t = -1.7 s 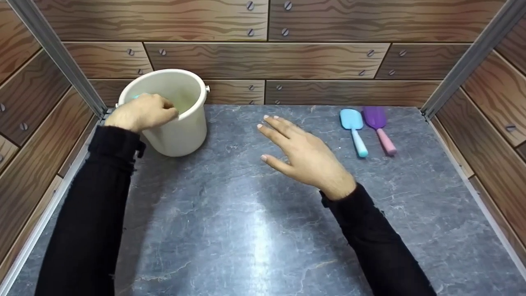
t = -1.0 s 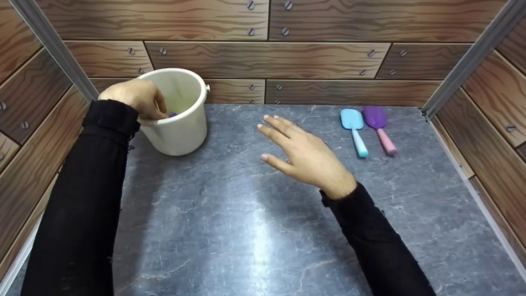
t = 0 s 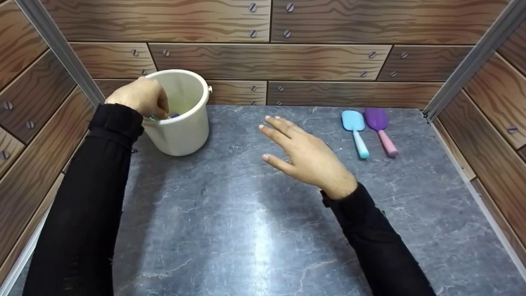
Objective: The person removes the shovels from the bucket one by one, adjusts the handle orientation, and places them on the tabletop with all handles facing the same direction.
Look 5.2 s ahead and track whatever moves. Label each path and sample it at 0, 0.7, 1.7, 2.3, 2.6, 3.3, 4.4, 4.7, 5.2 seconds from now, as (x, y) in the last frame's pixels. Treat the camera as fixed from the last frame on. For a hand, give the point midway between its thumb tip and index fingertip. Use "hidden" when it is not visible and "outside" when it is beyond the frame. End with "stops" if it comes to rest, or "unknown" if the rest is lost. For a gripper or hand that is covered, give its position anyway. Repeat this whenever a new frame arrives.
light blue toy shovel: hidden (168, 109) (161, 96) (167, 85) (168, 78) (181, 71) (226, 93) (237, 101) (252, 117)
left hand: (176, 123) (180, 114) (172, 87) (172, 78) (172, 73) (186, 76) (228, 105) (237, 115) (252, 130)

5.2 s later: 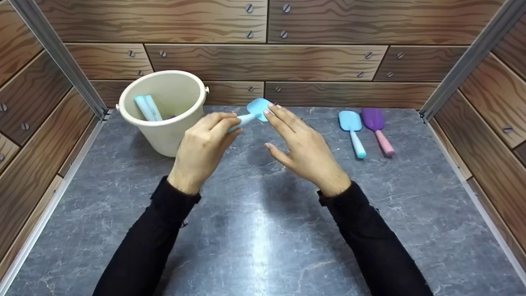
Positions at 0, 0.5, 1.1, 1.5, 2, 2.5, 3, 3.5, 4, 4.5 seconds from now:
light blue toy shovel: (249, 118) (261, 130) (268, 140) (269, 141) (278, 133) (303, 120) (320, 117) (326, 121) (328, 122) (330, 121)
left hand: (249, 131) (260, 142) (270, 151) (271, 149) (271, 144) (278, 153) (284, 162) stops
right hand: (273, 133) (271, 136) (273, 145) (275, 146) (288, 138) (310, 126) (325, 123) (330, 127) (331, 128) (335, 126)

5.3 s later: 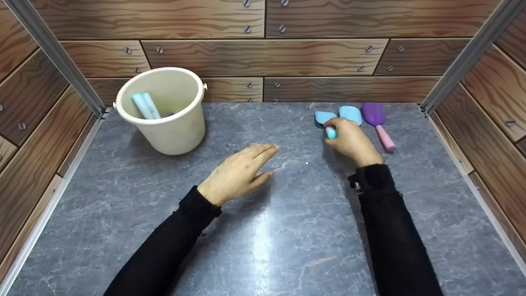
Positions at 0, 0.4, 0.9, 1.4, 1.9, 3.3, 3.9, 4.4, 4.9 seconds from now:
left hand: (283, 163) (282, 164) (278, 162) (269, 149) (256, 133) (209, 102) (185, 101) (185, 115) (183, 123)
right hand: (331, 138) (327, 148) (328, 146) (324, 133) (317, 123) (288, 128) (275, 138) (271, 143) (271, 144)

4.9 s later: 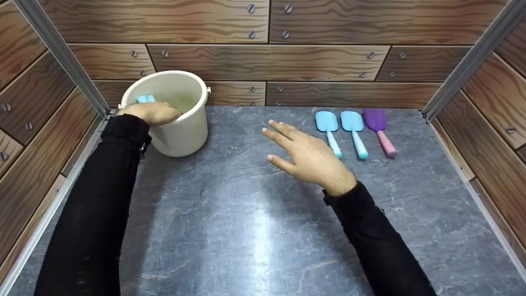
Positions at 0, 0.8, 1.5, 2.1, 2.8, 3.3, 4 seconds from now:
purple toy shovel with pink handle: hidden hidden hidden (168, 114) (163, 103) (158, 90) (158, 74)
left hand: (186, 126) (184, 126) (182, 128) (175, 117) (172, 95) (167, 76) (163, 64)

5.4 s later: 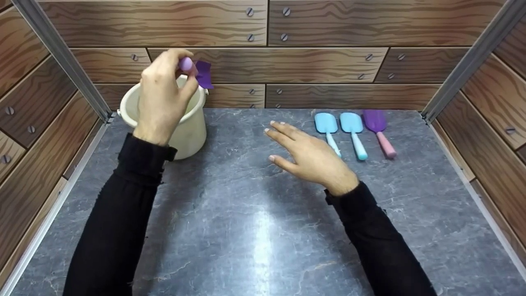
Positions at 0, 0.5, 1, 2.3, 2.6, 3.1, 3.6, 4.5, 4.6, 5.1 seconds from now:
purple toy shovel with pink handle: (196, 72) (208, 87) (222, 103) (249, 136) (257, 142) (263, 148) (262, 147) (287, 134) (288, 132) (296, 129)
left hand: (202, 71) (214, 87) (227, 107) (246, 142) (251, 148) (258, 153) (261, 152) (268, 157) stops

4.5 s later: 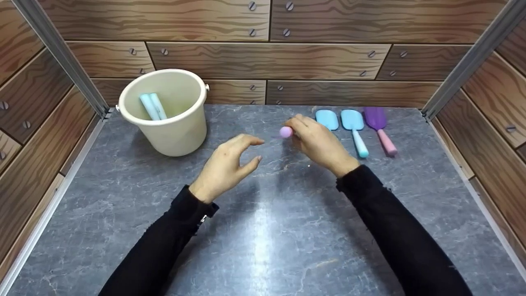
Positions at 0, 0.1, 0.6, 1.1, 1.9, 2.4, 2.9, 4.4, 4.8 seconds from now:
purple toy shovel with pink handle: (288, 132) (290, 129) (297, 126) (301, 126) (302, 127) (301, 126) (304, 126) (303, 120) (303, 120)
left hand: (270, 154) (271, 156) (272, 158) (269, 155) (265, 158) (265, 158) (264, 158) (255, 151) (248, 142)
right hand: (296, 137) (298, 138) (306, 138) (313, 137) (311, 137) (311, 135) (311, 139) (303, 137) (294, 136)

